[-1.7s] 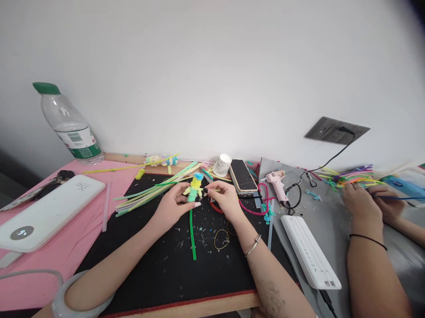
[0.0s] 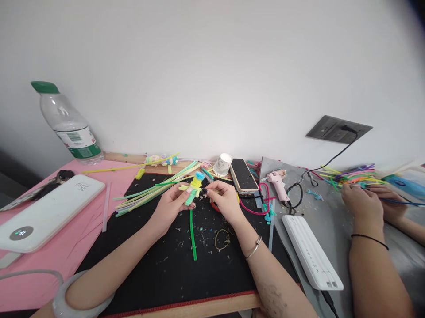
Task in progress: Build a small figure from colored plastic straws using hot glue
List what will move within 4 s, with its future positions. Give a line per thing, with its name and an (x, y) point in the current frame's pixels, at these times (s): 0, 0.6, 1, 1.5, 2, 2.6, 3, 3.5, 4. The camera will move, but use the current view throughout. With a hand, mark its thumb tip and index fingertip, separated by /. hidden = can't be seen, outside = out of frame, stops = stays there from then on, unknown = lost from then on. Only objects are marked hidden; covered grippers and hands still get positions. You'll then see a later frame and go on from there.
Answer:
yellow, green and blue pipe-cleaner figure: (195, 186) (194, 187) (195, 188) (194, 188) (196, 191) (206, 213) (202, 209) (197, 205) (194, 199)
short pale yellow pipe-cleaner piece: (201, 191) (201, 192) (202, 191) (202, 191) (204, 194) (206, 197) (199, 202) hidden hidden
left hand: (193, 189)/(194, 188) (192, 189)/(193, 189) (193, 190)/(194, 188) (192, 189)/(193, 188) (193, 191)/(195, 193) (206, 213)/(201, 216) (203, 211)/(196, 207) (202, 204)/(197, 204) (195, 196)/(196, 197)
right hand: (204, 190)/(206, 192) (204, 191)/(205, 192) (205, 191)/(206, 192) (203, 193)/(206, 194) (203, 193)/(209, 198) (205, 200)/(209, 199) (204, 198)/(203, 203) (203, 196)/(201, 201) (202, 194)/(200, 200)

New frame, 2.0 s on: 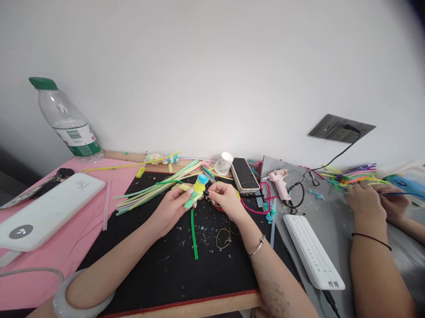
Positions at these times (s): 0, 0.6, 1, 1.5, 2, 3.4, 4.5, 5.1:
yellow, green and blue pipe-cleaner figure: (197, 190) (208, 213) (204, 208) (199, 204) (195, 198) (197, 193) (199, 193) (200, 191)
short pale yellow pipe-cleaner piece: (206, 193) (207, 196) (201, 201) hidden hidden hidden hidden hidden
left hand: (194, 190)/(196, 191) (208, 212)/(202, 215) (205, 211)/(197, 206) (204, 203)/(198, 203) (197, 195)/(197, 196) (195, 193)/(197, 192) stops
right hand: (205, 192)/(210, 197) (206, 199)/(210, 198) (205, 197)/(204, 202) (204, 195)/(202, 200) (203, 193)/(202, 199) (204, 196)/(206, 201) (203, 198)/(202, 189) (204, 195)/(201, 188)

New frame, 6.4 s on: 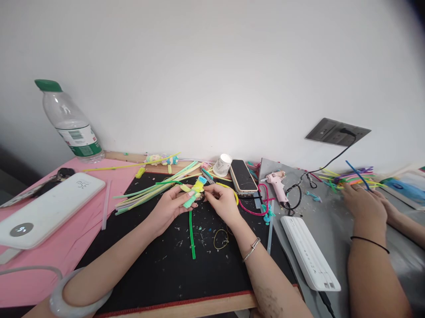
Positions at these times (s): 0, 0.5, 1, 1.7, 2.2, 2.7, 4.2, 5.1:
yellow, green and blue pipe-cleaner figure: (197, 191) (196, 189) (199, 195) (192, 185) (192, 185) (188, 181) stops
pink hot glue gun: (277, 184) (277, 184) (277, 184) (277, 184) (276, 180) (244, 168) (216, 186) (221, 184)
left hand: (194, 192)/(195, 187) (193, 191)/(194, 183) (195, 197)/(199, 183) (192, 189)/(180, 174) (193, 188)/(183, 175) (190, 187)/(181, 178) (189, 187)/(182, 179) (187, 187)/(188, 183)
right hand: (205, 193)/(202, 192) (211, 192)/(205, 185) (208, 194)/(204, 198) (261, 173)/(259, 173) (273, 191)/(283, 184) (237, 178)/(237, 168) (213, 194)/(211, 187) (217, 192)/(214, 183)

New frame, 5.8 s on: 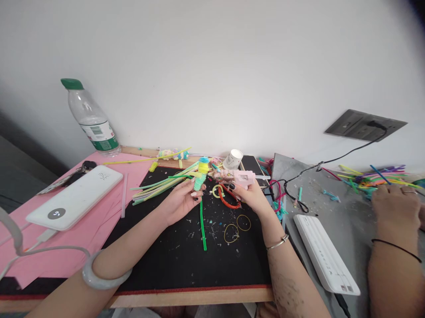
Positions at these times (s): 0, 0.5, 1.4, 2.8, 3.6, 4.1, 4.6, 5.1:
pink hot glue gun: (239, 178) (237, 178) (241, 176) (232, 180) stops
left hand: (198, 180)/(198, 183) (199, 181)/(199, 185) (200, 182)/(199, 181) (195, 183)/(194, 182) (196, 182)/(191, 185) stops
right hand: (230, 185)/(228, 177) (227, 187)/(224, 173) (232, 183)/(230, 178) (226, 187)/(222, 179) stops

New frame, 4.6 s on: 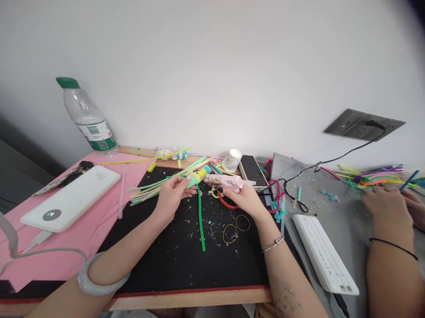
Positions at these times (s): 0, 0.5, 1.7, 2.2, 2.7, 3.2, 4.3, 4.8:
yellow, green and blue pipe-cleaner figure: (198, 177) (199, 175) (195, 177) (195, 177) (194, 176) (195, 177) (191, 167) (193, 168)
pink hot glue gun: (228, 181) (228, 181) (227, 183) (226, 183) (227, 182) (233, 180) (280, 174) (281, 181)
left hand: (192, 177)/(188, 183) (193, 177)/(190, 184) (199, 189)/(194, 190) (199, 189)/(193, 190) (198, 188)/(194, 188) (199, 191)/(193, 192) (190, 174)/(187, 176) (195, 177)/(188, 177)
right hand: (223, 190)/(220, 183) (223, 189)/(219, 179) (220, 191)/(216, 183) (220, 191)/(216, 183) (221, 190)/(218, 184) (226, 187)/(221, 178) (271, 179)/(280, 171) (219, 187)/(215, 187)

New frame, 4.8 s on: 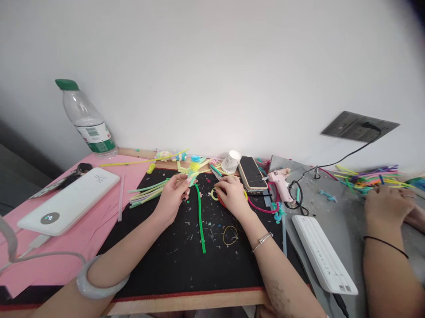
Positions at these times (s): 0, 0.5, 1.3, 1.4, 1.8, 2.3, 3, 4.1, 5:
yellow, green and blue pipe-cleaner figure: (193, 170) (196, 172) (198, 178) (197, 179) (207, 185) (210, 188) (209, 187) stops
short pale yellow pipe-cleaner piece: (213, 193) (218, 181) (218, 180) (218, 182) (221, 179) (219, 184) (215, 188) stops
left hand: (195, 179)/(188, 179) (196, 182)/(189, 179) (204, 190)/(200, 188) (204, 191)/(200, 189) (207, 196)/(207, 194) (211, 199)/(210, 199) (208, 197)/(209, 196) (205, 189)/(200, 191) (204, 189)/(200, 191)
right hand: (218, 188)/(215, 188) (225, 181)/(224, 177) (226, 179)/(226, 182) (226, 179)/(225, 182) (229, 179)/(229, 182) (221, 185)/(220, 187) (217, 186)/(217, 190) (218, 187)/(219, 189) (216, 189)/(218, 190)

